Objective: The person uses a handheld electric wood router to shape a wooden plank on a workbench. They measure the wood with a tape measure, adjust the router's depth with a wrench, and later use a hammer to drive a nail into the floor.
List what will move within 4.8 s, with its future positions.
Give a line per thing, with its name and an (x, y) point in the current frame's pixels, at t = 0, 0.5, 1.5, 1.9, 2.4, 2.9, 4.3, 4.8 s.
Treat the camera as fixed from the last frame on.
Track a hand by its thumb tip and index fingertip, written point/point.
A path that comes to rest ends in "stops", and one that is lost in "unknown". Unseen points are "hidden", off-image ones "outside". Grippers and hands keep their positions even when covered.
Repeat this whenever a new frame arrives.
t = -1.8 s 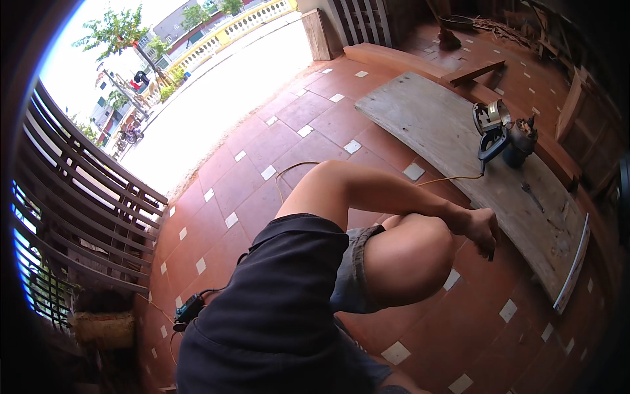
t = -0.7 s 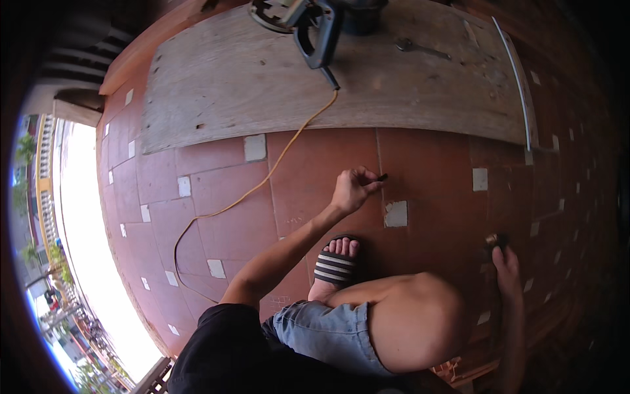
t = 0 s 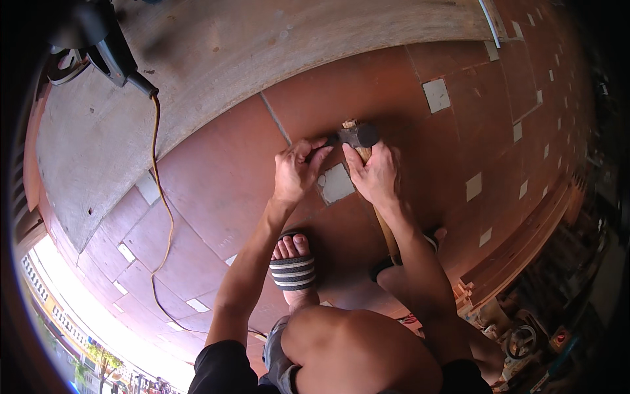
wooden-handled hammer: (372, 172) (371, 167) (378, 172) (366, 162) (373, 156) (371, 160) (391, 189) (379, 157)
small dark metal strip: (328, 142) (333, 142) (328, 134) (336, 129) (338, 129) (338, 130) hidden (339, 125)
left hand: (327, 150)/(319, 146) (332, 151)/(327, 144) (313, 143)/(311, 131) (327, 141)/(324, 134) (329, 139)/(326, 135) (329, 137)/(327, 132) (322, 149)/(319, 141) (331, 136)/(327, 128)
right hand: (347, 146)/(359, 136) (347, 148)/(355, 127) (359, 154)/(369, 142) (349, 143)/(357, 118) (349, 141)/(354, 118) (348, 139)/(352, 122) (376, 167)/(379, 169) (357, 145)/(369, 134)

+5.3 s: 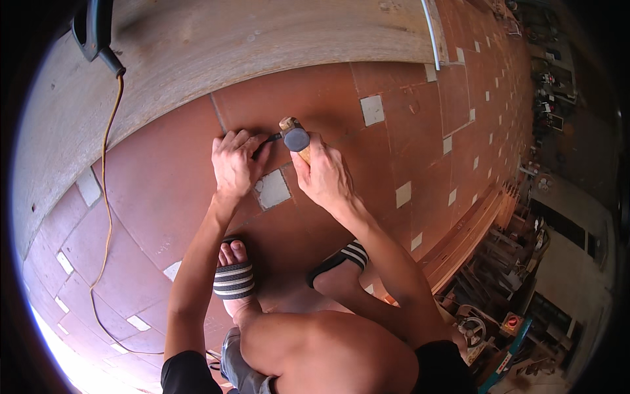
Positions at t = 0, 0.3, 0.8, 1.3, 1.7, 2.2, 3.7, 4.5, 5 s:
wooden-handled hammer: (309, 162) (408, 195) (383, 168) (380, 159) (360, 146) (365, 132) (362, 132) (360, 128) (372, 144)
small dark metal strip: (273, 138) (282, 134) (298, 115) (324, 112) (325, 109) (330, 111) (330, 111) (329, 110) (311, 118)
left hand: (266, 146)/(264, 138) (266, 138)/(267, 130) (302, 129)/(293, 127) (312, 107)/(311, 102) (318, 127)/(315, 119) (324, 125)/(320, 117) (326, 122)/(323, 115) (326, 120)/(322, 113) (307, 120)/(303, 116)
right hand: (297, 154)/(309, 145) (394, 194)/(401, 180) (372, 156)/(373, 158) (368, 148)/(372, 152) (347, 139)/(353, 129) (350, 128)/(357, 118) (346, 125)/(355, 118) (347, 124)/(353, 113) (357, 132)/(354, 126)

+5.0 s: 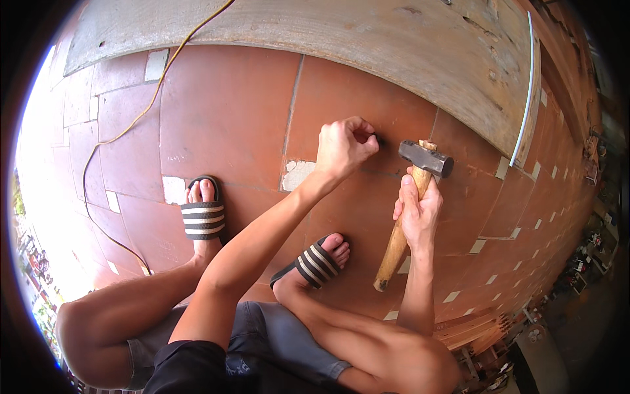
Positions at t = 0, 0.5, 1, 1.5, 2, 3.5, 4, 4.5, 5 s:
wooden-handled hammer: (413, 195) (409, 194) (407, 206) (413, 207) (412, 191) (403, 180) (398, 178) stops
small dark metal strip: (375, 139) (345, 121) (331, 120) (364, 103) hidden (376, 145) stops
left hand: (371, 138)/(369, 133) (328, 104)/(327, 103) (318, 106)/(331, 91) (351, 110)/(352, 99) (344, 120)/(341, 119) (361, 153)/(362, 142) stops
right hand: (406, 175)/(408, 169) (400, 180)/(396, 168) (401, 192)/(397, 177) (409, 184)/(406, 167) (405, 175)/(401, 160) (384, 164)/(396, 157) (380, 163)/(392, 158) stops

